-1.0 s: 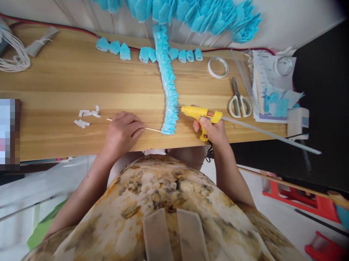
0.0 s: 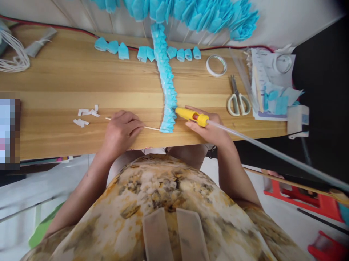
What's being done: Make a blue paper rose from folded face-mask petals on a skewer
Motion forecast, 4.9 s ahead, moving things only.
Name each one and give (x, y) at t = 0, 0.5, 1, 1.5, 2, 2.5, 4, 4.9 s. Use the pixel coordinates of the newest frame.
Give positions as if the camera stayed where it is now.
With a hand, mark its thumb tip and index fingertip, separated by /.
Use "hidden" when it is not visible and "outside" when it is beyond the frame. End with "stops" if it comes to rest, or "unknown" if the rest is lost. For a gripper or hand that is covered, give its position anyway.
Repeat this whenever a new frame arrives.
yellow hot glue gun: (193, 117) (208, 113) (208, 113) (208, 114) (208, 113) (208, 114) (202, 115) (200, 116)
wooden skewer: (140, 125) (140, 126) (142, 125) (145, 124) (146, 122) (145, 121) (136, 128) (136, 128)
left hand: (143, 125)/(144, 128) (143, 125)/(144, 128) (145, 124)/(146, 127) (149, 125)/(149, 127) (150, 123)/(150, 125) (149, 122)/(150, 123) (139, 127)/(140, 129) (138, 126)/(140, 128)
right hand: (185, 124)/(183, 113) (212, 113)/(200, 119) (212, 114)/(200, 119) (211, 114)/(197, 114) (210, 114)/(197, 112) (210, 114)/(198, 116) (203, 117)/(191, 116) (201, 119)/(191, 113)

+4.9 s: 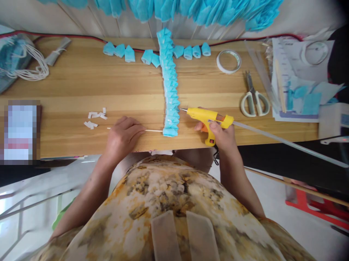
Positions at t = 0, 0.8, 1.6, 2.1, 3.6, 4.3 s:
yellow hot glue gun: (208, 118) (206, 117) (203, 119) (200, 120) (202, 114) (200, 112)
right hand: (209, 122)/(198, 115) (205, 120)/(195, 117) (198, 123)/(196, 131) (194, 125)/(189, 127) (197, 114)/(197, 127) (193, 115)/(194, 125)

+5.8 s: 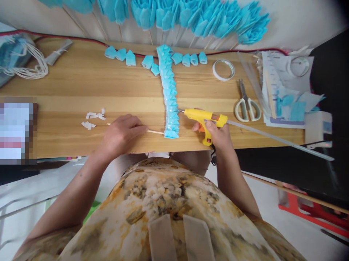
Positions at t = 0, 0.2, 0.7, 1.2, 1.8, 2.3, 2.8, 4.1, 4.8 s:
yellow hot glue gun: (205, 119) (206, 119) (205, 119) (205, 119) (205, 119) (204, 119) (201, 123) (196, 126) (198, 120)
right hand: (204, 120)/(194, 117) (205, 120)/(194, 116) (205, 121)/(194, 116) (204, 120)/(194, 116) (203, 121)/(194, 116) (204, 121)/(194, 115) (199, 126)/(193, 133) (189, 132)/(187, 129) (194, 123)/(193, 135)

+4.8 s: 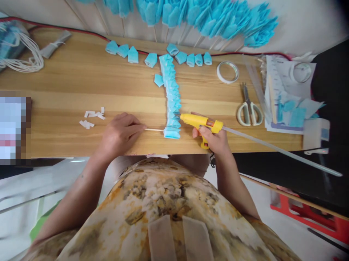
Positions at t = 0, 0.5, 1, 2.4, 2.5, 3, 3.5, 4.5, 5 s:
yellow hot glue gun: (201, 123) (200, 123) (203, 125) (203, 121) (212, 121) (213, 122) (214, 122) (210, 112) (209, 112)
left hand: (142, 128)/(146, 130) (142, 128)/(146, 130) (143, 128)/(145, 131) (142, 128)/(146, 130) (142, 128)/(146, 130) (140, 126)/(147, 127) (142, 121)/(148, 123) stops
right hand: (197, 126)/(195, 137) (195, 126)/(195, 135) (197, 132)/(194, 128) (195, 129)/(194, 118) (206, 125)/(199, 118) (211, 123)/(201, 117) (214, 124)/(204, 123) (233, 98)/(202, 116) (233, 98)/(201, 118)

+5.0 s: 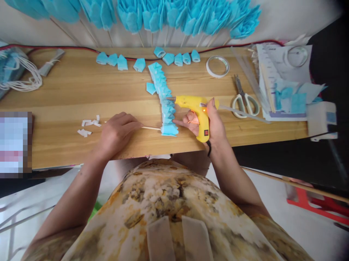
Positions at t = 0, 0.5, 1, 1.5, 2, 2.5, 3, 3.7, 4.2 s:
yellow hot glue gun: (197, 109) (214, 108) (205, 118) (194, 122) (192, 122) (196, 123) (192, 115) (190, 117) (194, 109)
left hand: (134, 124)/(141, 128) (135, 124)/(142, 127) (136, 133)/(139, 134) (133, 129)/(139, 131) stops
right hand: (217, 92)/(191, 115) (237, 97)/(208, 116) (220, 114)/(198, 129) (192, 124)/(185, 123) (187, 126)/(189, 136) (188, 133)/(186, 113) (188, 117)/(187, 129) (183, 123)/(179, 118) (194, 107)/(184, 107)

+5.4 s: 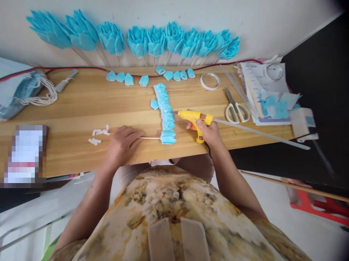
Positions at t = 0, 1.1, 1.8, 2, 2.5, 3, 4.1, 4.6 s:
yellow hot glue gun: (196, 119) (196, 117) (199, 113) (198, 113) (211, 124) (211, 128) (207, 113) (194, 107)
left hand: (141, 137)/(145, 134) (142, 137)/(144, 134) (145, 140)/(144, 135) (170, 148)/(173, 144) (215, 158)/(205, 153) (217, 157)/(207, 154) (147, 141)/(150, 138) (138, 135)/(138, 137)
right hand: (195, 119)/(186, 115) (197, 117)/(187, 113) (220, 104)/(191, 111) (222, 110)/(186, 112) (213, 138)/(193, 131) (209, 139)/(191, 138) (208, 118)/(199, 123) (192, 115)/(189, 117)

